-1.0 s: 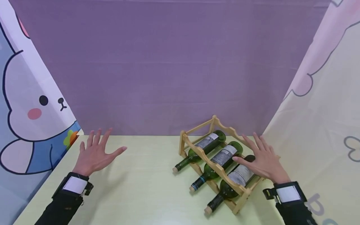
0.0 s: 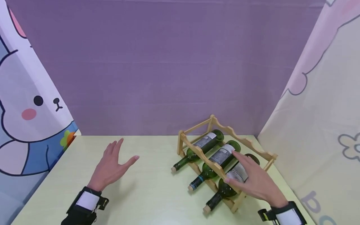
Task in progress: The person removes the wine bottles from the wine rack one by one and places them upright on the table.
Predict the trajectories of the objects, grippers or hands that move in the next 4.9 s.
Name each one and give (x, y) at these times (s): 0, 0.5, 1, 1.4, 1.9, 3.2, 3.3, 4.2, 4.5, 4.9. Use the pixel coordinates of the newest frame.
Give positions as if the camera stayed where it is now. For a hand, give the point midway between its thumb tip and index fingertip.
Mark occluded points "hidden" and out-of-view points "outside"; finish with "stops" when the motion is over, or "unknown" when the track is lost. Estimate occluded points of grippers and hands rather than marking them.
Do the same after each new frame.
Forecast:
left hand: (130, 146) (141, 150) (149, 153) (154, 155) (159, 156) (179, 157) (179, 158) (184, 160) stops
right hand: (225, 161) (221, 172) (220, 183) (224, 184) stops

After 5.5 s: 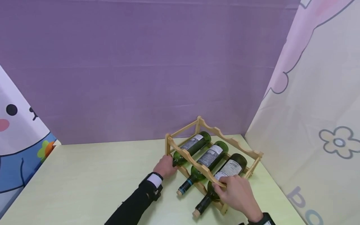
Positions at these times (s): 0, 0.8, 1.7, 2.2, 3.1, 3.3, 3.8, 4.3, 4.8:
green wine bottle with plain green neck: (188, 148) (187, 148) (182, 152) (176, 156) (165, 161) (163, 163) (156, 167) (149, 170) (143, 171)
left hand: (173, 163) (171, 164) (162, 171) (156, 175) (144, 182) (141, 183) (135, 186) (125, 189) (116, 190)

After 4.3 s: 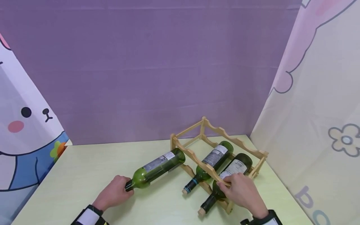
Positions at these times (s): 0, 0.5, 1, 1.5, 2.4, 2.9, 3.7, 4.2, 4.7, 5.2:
green wine bottle with plain green neck: (155, 169) (149, 170) (149, 166) (151, 163) (157, 161) (163, 160) (167, 164) (166, 166) (165, 167) (166, 163)
left hand: (132, 188) (124, 188) (122, 184) (124, 179) (128, 177) (132, 175) (137, 174) (138, 175) (139, 175) (134, 156)
right hand: (215, 181) (215, 182) (216, 183) (216, 186) (205, 170) (193, 162) (171, 161) stops

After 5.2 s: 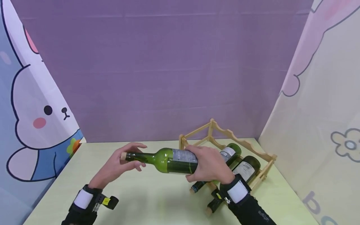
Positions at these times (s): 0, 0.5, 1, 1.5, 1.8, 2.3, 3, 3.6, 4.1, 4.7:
green wine bottle with plain green neck: (175, 161) (175, 157) (178, 165) (174, 169) (172, 170) (171, 172) (163, 170) (146, 166) (134, 163) (121, 154)
left hand: (145, 154) (157, 151) (168, 150) (178, 149) (179, 150) (176, 152) (168, 151) (151, 148) (140, 144) (126, 135)
right hand: (182, 161) (179, 160) (173, 167) (168, 170) (166, 173) (165, 175) (170, 175) (195, 167) (210, 167) (218, 177)

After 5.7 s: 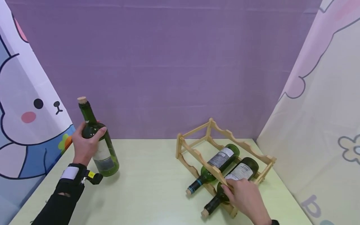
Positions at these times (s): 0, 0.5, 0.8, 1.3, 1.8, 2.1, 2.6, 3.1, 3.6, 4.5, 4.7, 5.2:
green wine bottle with plain green neck: (100, 143) (94, 138) (93, 136) (98, 136) stops
left hand: (104, 123) (97, 120) (96, 119) (101, 121) (104, 121) (103, 121) (99, 121) (98, 126) (103, 132) (122, 142) (129, 145) (143, 148)

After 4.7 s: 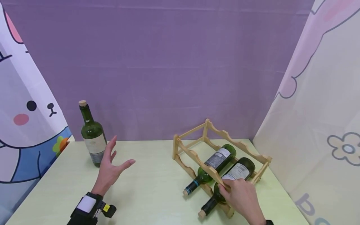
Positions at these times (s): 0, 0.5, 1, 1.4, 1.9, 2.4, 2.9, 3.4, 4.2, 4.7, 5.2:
left hand: (125, 146) (139, 149) (156, 154) (167, 160) (181, 167) (189, 174) (192, 178) (195, 185) (198, 189) (196, 186) (196, 181)

